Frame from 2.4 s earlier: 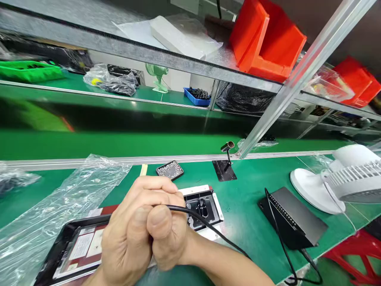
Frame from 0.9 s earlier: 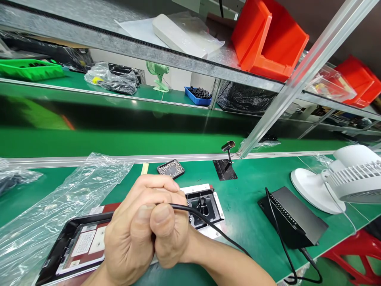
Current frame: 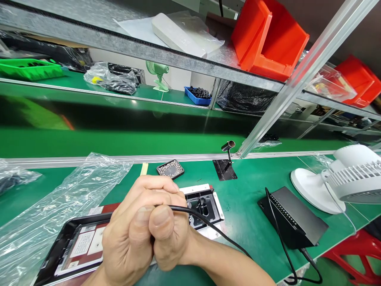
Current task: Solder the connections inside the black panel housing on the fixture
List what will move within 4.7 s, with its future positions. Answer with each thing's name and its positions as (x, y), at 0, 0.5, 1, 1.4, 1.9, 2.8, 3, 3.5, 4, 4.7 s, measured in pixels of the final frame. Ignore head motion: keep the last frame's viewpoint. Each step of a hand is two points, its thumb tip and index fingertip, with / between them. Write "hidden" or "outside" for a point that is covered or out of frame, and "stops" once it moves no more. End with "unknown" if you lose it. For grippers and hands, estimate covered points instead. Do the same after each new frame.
right hand: (141, 220)/(135, 223) (139, 223)/(135, 227) (142, 222)/(135, 224) (142, 222)/(135, 224) (139, 224)/(138, 227) (139, 225)/(157, 228) (134, 227)/(144, 230) (137, 227)/(151, 230) (140, 223)/(129, 226) (139, 227)/(128, 222)

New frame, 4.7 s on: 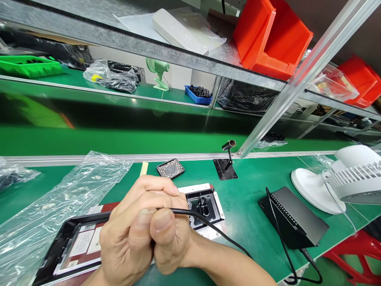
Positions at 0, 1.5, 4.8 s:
yellow-handled corded soldering iron: (164, 210) (175, 195) (124, 232)
left hand: (149, 209)/(181, 207) (155, 201)/(180, 203) (95, 203)/(137, 165)
right hand: (139, 228)/(128, 223) (178, 198)/(168, 212) unknown

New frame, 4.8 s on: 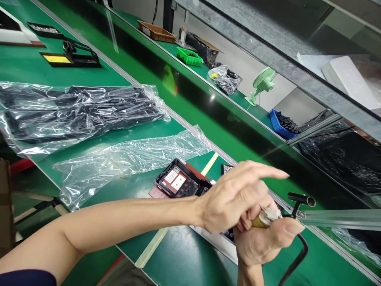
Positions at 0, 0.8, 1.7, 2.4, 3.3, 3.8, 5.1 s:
yellow-handled corded soldering iron: (262, 218) (254, 219) stops
left hand: (265, 189)/(284, 179) (200, 197)/(199, 199) (198, 193)/(197, 196) (199, 194)/(198, 196) (201, 205)/(199, 197) stops

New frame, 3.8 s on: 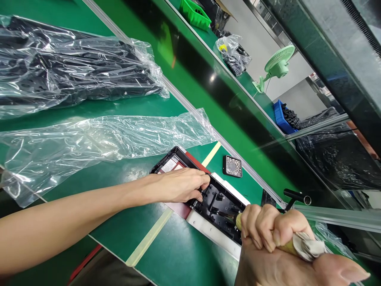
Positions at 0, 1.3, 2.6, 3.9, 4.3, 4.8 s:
right hand: (372, 277)/(278, 244) (367, 270)/(279, 243) (367, 273)/(278, 244) (366, 269)/(280, 243) outside/(278, 241) outside/(278, 240)

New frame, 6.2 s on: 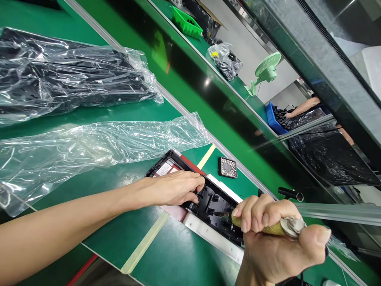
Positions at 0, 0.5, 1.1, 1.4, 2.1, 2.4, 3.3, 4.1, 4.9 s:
yellow-handled corded soldering iron: (263, 225) (263, 226) (271, 231) (278, 221) (265, 208) (263, 203) (261, 201) (275, 208) (267, 203)
left hand: (197, 200)/(195, 192) (197, 200)/(195, 193) (197, 199)/(195, 193) (197, 200)/(195, 193) (197, 199)/(195, 192) (197, 198)/(195, 193) (197, 198)/(195, 193) (201, 198)/(196, 193) (270, 179)/(248, 190)
right hand: (327, 227)/(268, 229) (325, 228)/(276, 231) (349, 238)/(291, 240) (361, 236)/(303, 231) (323, 204)/(283, 213) (312, 195)/(280, 206) (315, 192)/(277, 202) (314, 194)/(275, 203) (296, 191)/(266, 199)

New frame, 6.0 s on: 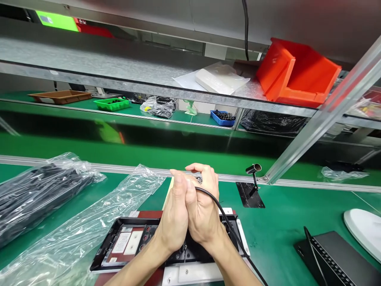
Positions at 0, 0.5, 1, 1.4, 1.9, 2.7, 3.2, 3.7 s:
yellow-handled corded soldering iron: (193, 187) (185, 189) stops
left hand: (178, 174)/(197, 180) (173, 180)/(198, 189) (174, 181)/(198, 193) (175, 181)/(203, 194) stops
right hand: (189, 182)/(172, 172) (182, 186)/(165, 190) (182, 187)/(170, 193) (182, 187)/(172, 195) stops

